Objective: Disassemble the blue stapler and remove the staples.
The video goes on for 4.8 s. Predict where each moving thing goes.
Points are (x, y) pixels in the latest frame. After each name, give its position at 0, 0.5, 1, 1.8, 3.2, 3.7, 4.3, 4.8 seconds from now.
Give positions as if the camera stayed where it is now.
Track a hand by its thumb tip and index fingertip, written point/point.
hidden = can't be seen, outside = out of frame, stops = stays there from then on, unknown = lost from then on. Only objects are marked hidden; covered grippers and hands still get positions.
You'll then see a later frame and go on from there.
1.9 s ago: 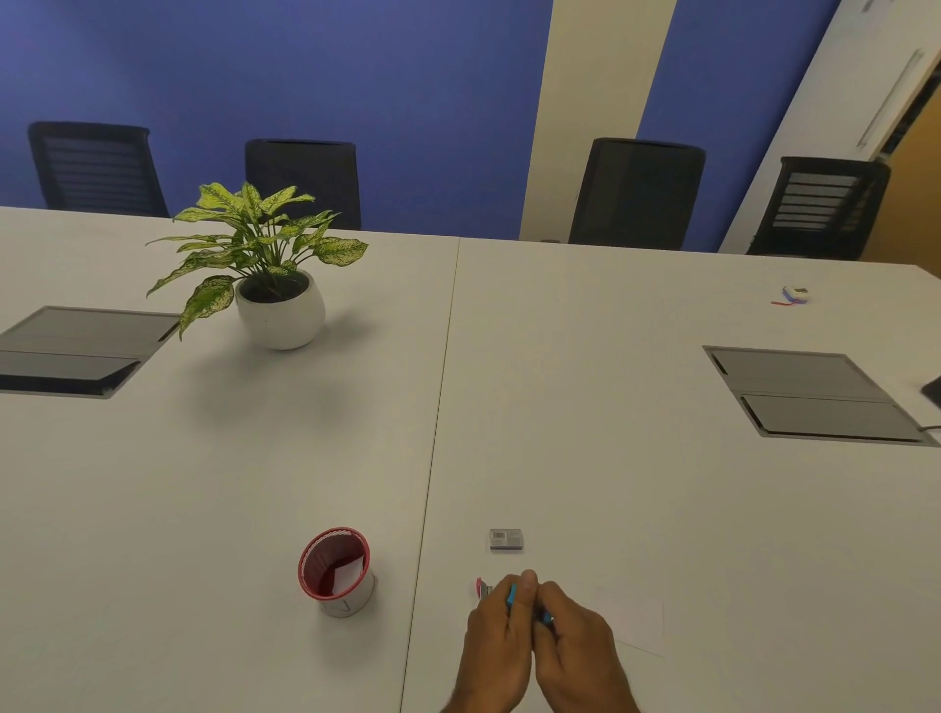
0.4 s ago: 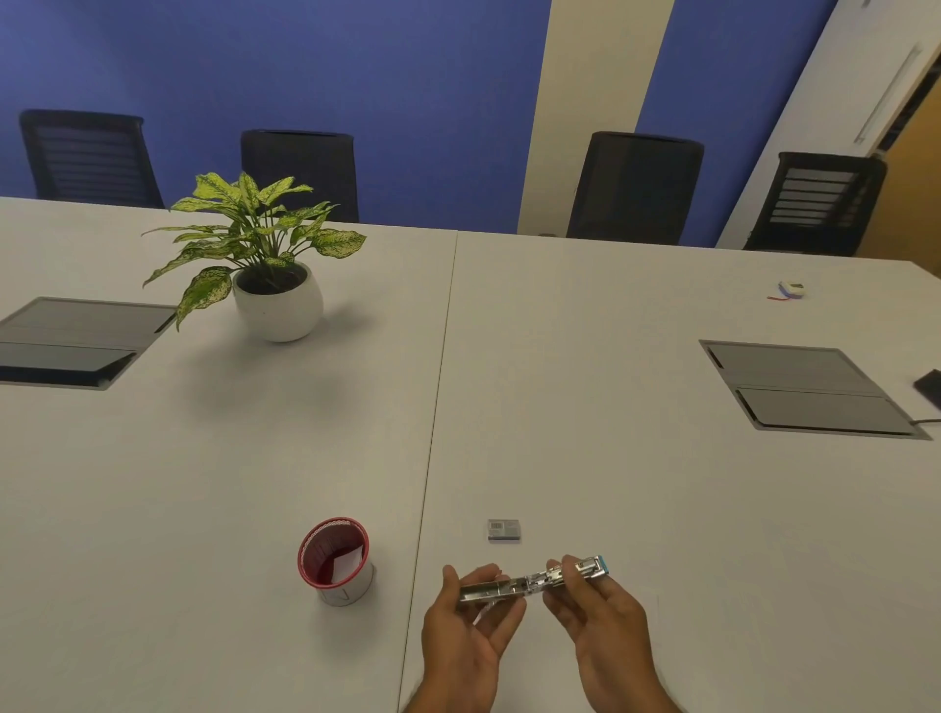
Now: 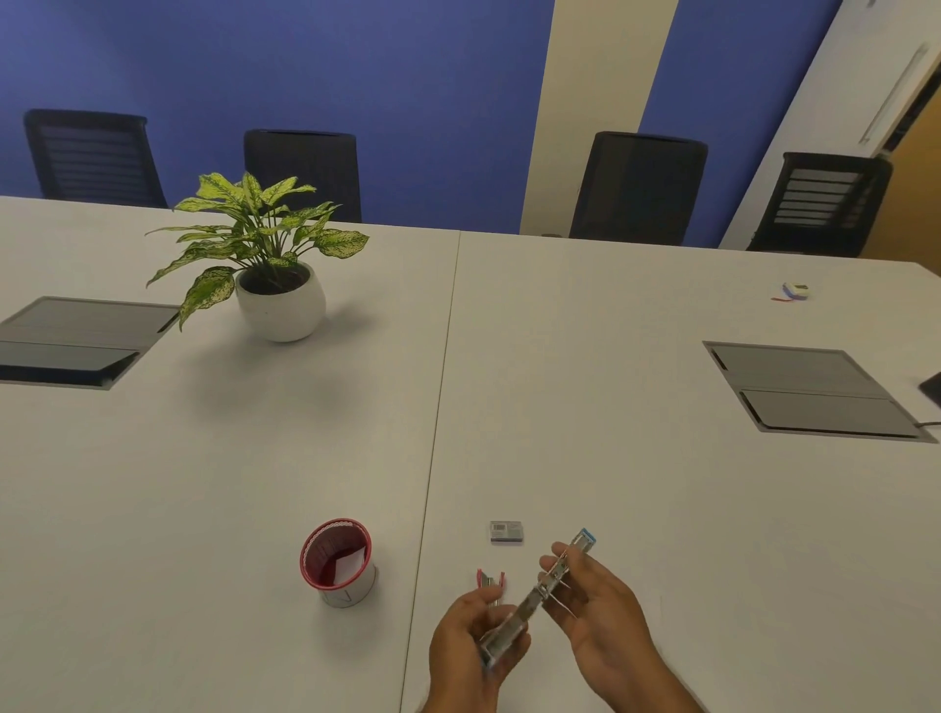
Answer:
blue stapler: (540, 594) (545, 635) (546, 636) (542, 632) (543, 626) (541, 626) (502, 577) (497, 581)
left hand: (500, 603)/(513, 603) (507, 575)/(520, 558) (508, 588)/(515, 565) (490, 582)/(495, 559) (505, 587)/(494, 551) (508, 584)/(492, 547) (473, 534)/(522, 540) (471, 534)/(524, 539)
right hand: (566, 553)/(547, 552) (517, 583)/(506, 613) (528, 600)/(511, 622) (548, 630)/(533, 630) (523, 616)/(531, 617) (520, 622)/(527, 618) (496, 638)/(496, 603) (496, 630)/(491, 603)

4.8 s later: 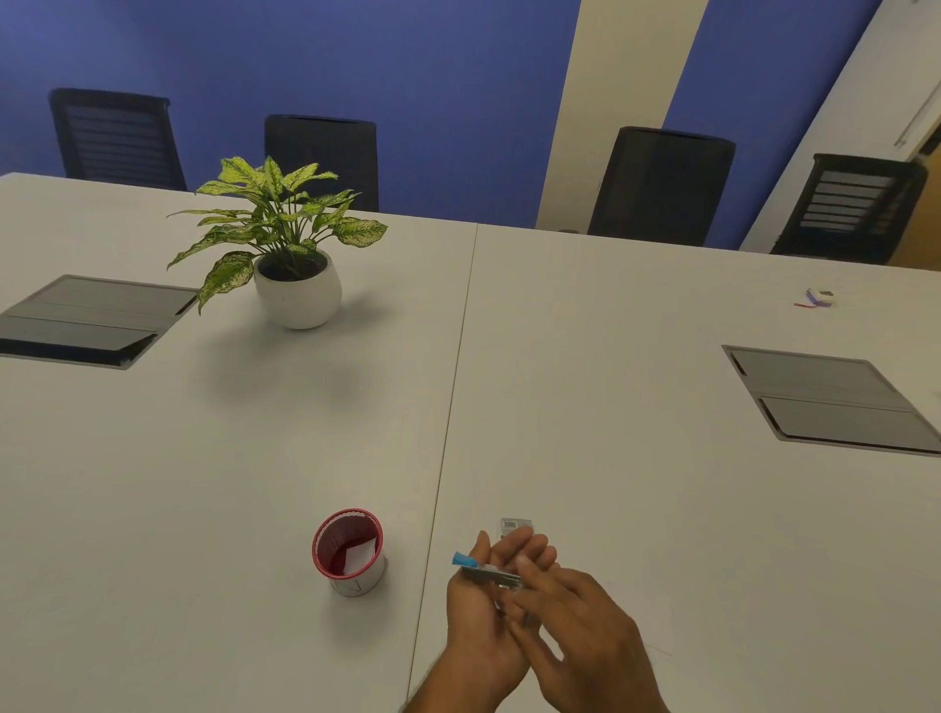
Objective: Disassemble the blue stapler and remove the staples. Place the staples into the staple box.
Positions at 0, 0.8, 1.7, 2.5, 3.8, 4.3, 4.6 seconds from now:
blue stapler: (512, 581) (570, 611) (554, 617) (555, 614) (560, 640) stops
small gray staple box: (516, 525) (516, 525) (516, 525) (516, 525) (522, 520) (527, 547) (524, 563)
left hand: (486, 533)/(539, 540) (408, 521)/(399, 557) (364, 540)/(363, 535) (428, 495)/(420, 494) (513, 534)/(516, 518) (530, 556)/(507, 559) (525, 574)/(501, 576)
right hand: (510, 631)/(506, 603) (561, 632)/(560, 608) (543, 622)/(546, 607) (534, 608)/(551, 598) (536, 539)/(531, 526) (541, 566)/(546, 561) (538, 582)/(543, 573)

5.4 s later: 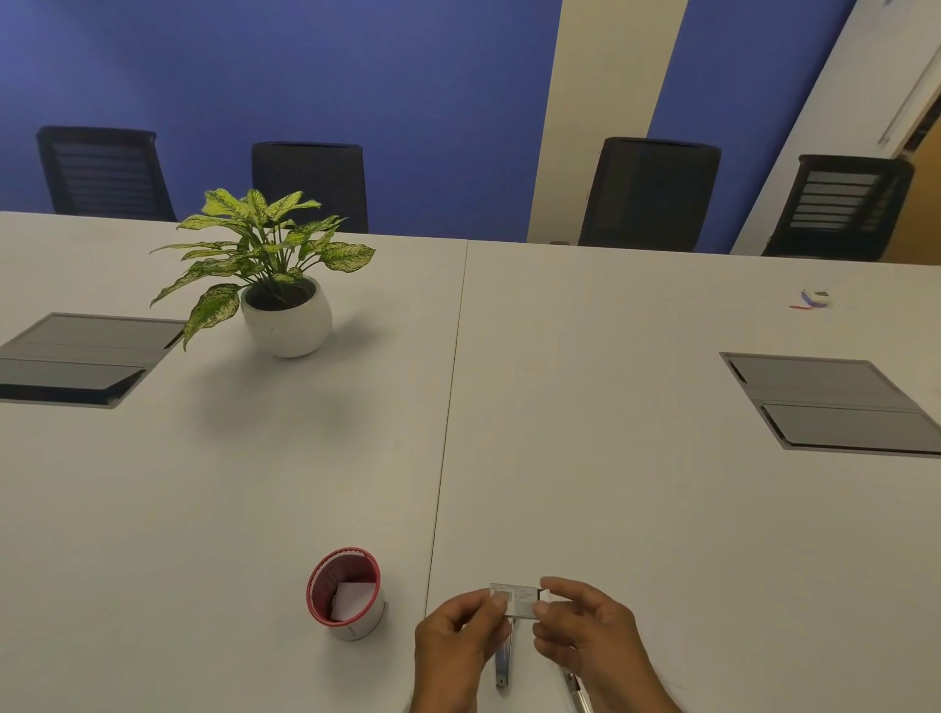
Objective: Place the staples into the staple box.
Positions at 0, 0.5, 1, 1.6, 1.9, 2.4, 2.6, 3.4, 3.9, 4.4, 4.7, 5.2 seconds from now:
small gray staple box: (515, 601) (514, 616) (517, 621) (519, 625) (520, 627) (524, 629) (522, 628) (525, 616) (523, 617) (524, 617) (518, 619) (513, 595)
left hand: (505, 608)/(504, 604) (540, 648)/(528, 599) (534, 653)/(523, 606) (538, 653)/(526, 609) (540, 659)/(528, 613) (549, 663)/(534, 615) (550, 654)/(531, 607) (556, 646)/(532, 598) (547, 648)/(532, 603) (549, 645)/(539, 601) (546, 638)/(532, 598) (526, 613)/(509, 561)
right hand: (534, 618)/(537, 592) (542, 628)/(539, 605) (563, 620)/(559, 603) (555, 631)/(559, 637) (556, 625)/(559, 636) (558, 622)/(560, 631) (557, 621)/(561, 629) (593, 607)/(575, 610) (554, 607)/(545, 618) (542, 617)/(534, 625) (527, 617)/(535, 624) (496, 594)/(526, 594)

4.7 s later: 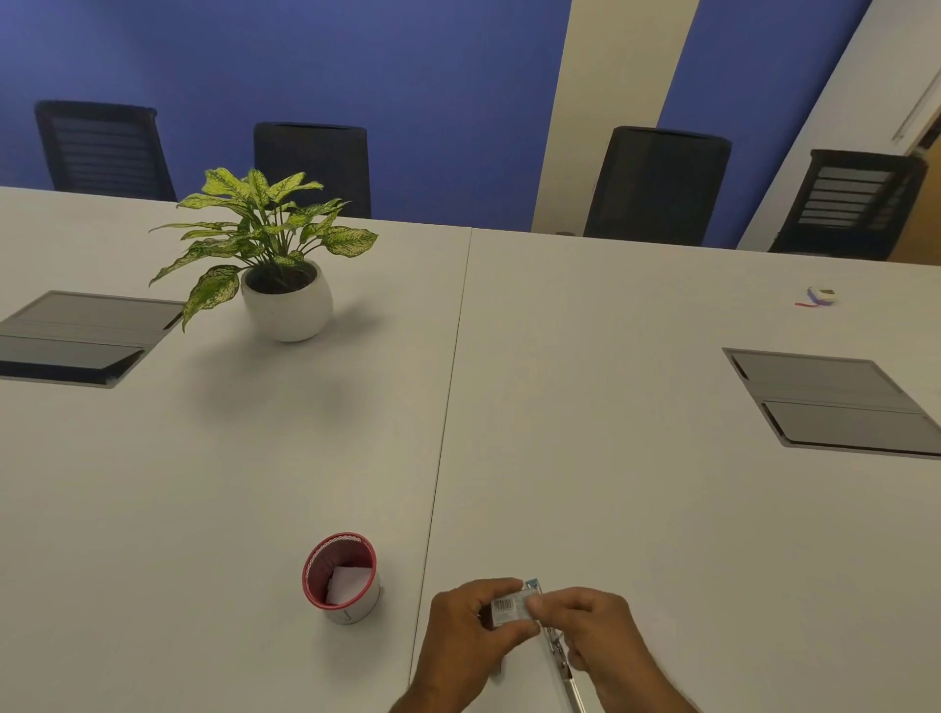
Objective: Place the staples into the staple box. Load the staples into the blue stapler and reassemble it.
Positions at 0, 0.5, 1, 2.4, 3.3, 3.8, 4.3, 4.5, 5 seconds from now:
blue stapler: (559, 656) (559, 656) (559, 656) (559, 656) (559, 656) (562, 641) (549, 637) (539, 647) (535, 657)
small gray staple box: (513, 607) (508, 583) (512, 551) stops
left hand: (540, 627)/(528, 587) (520, 601)/(505, 550) (462, 596)/(444, 553) (463, 605)/(438, 575) (462, 606)/(438, 564) (449, 605)/(439, 568) (497, 606)/(493, 587) (495, 605)/(504, 588) (486, 617)/(494, 602)
right hand: (522, 605)/(530, 613) (492, 582)/(522, 583) (501, 545)/(527, 548) (591, 618)/(567, 600) (535, 674)/(558, 646) (551, 656)/(554, 648) (546, 669)/(544, 646) (544, 680)/(539, 663) (581, 639)/(579, 639)

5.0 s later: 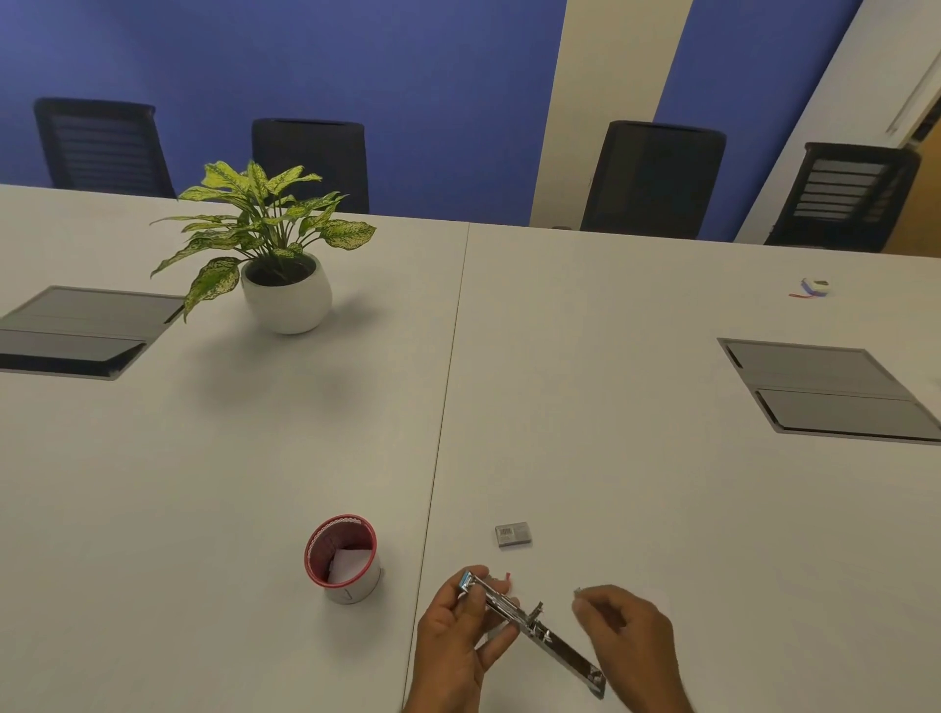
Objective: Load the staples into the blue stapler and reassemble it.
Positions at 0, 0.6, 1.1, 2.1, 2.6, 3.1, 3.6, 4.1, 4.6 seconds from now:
blue stapler: (531, 629) (525, 625) (531, 620) (552, 619) (537, 599) (538, 601) (542, 601) (547, 621) (540, 614)
strip of silver staples: (578, 594) (578, 592) (568, 590) (540, 585) (537, 592) (537, 595) (538, 595) (544, 617) hidden
left hand: (484, 590)/(491, 576) (476, 583)/(485, 570) (484, 581)/(493, 567) (513, 583)/(523, 568) (513, 579)/(523, 565) (516, 580)/(526, 567) (510, 577)/(514, 556) (526, 601)/(534, 589) (535, 617)/(522, 582)
right hand: (576, 612)/(574, 611) (582, 599)/(574, 588) (583, 599)/(571, 586) (536, 592)/(542, 589) (540, 606)/(542, 597) (539, 611)/(538, 604) (548, 607)/(543, 594) (547, 612)/(542, 603) (542, 616)/(536, 623)

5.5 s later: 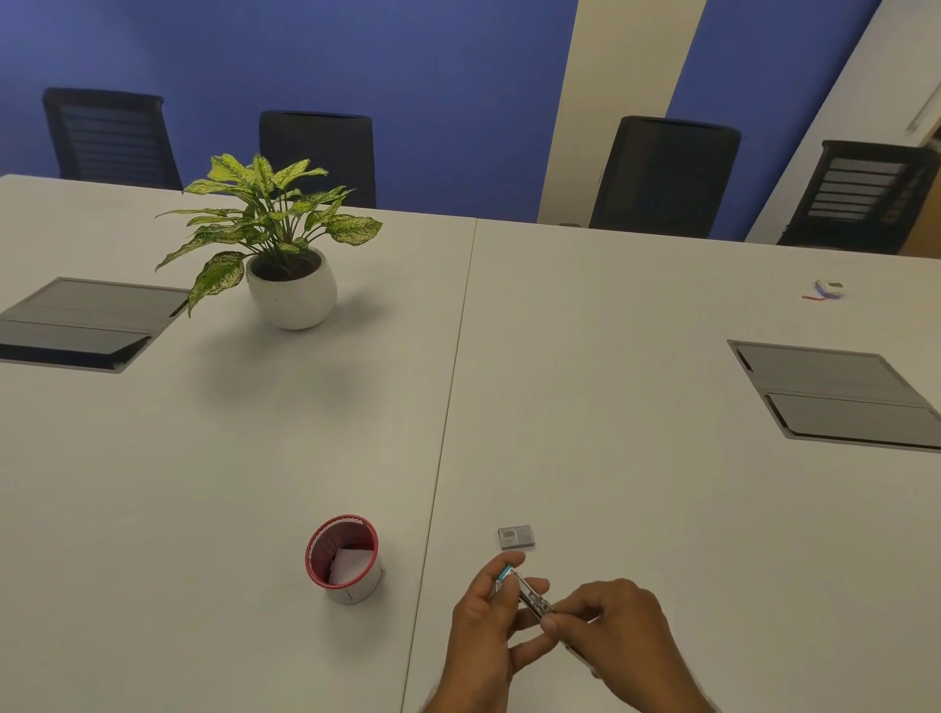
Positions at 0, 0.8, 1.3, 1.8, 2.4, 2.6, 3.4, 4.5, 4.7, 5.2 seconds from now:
blue stapler: (550, 617) (558, 634) (550, 641) (543, 643) (520, 655) (522, 672) (523, 679) (549, 642) (546, 632) (533, 623)
left hand: (513, 577)/(526, 561) (521, 583)/(534, 568) (503, 585)/(513, 568) (506, 582)/(530, 586) (467, 574)/(545, 618) (470, 568)/(553, 628) (475, 570)/(547, 642) (536, 599)/(541, 584) (528, 590)/(533, 579) (508, 581)/(520, 574)
right hand: (539, 621)/(544, 629) (546, 612)/(560, 640) (578, 672)/(579, 636) (540, 667)/(541, 632) outside/(540, 659) (506, 682)/(509, 667) (515, 682)/(503, 663) (543, 643)/(526, 640) (553, 631)/(538, 630) (624, 630)/(684, 651)

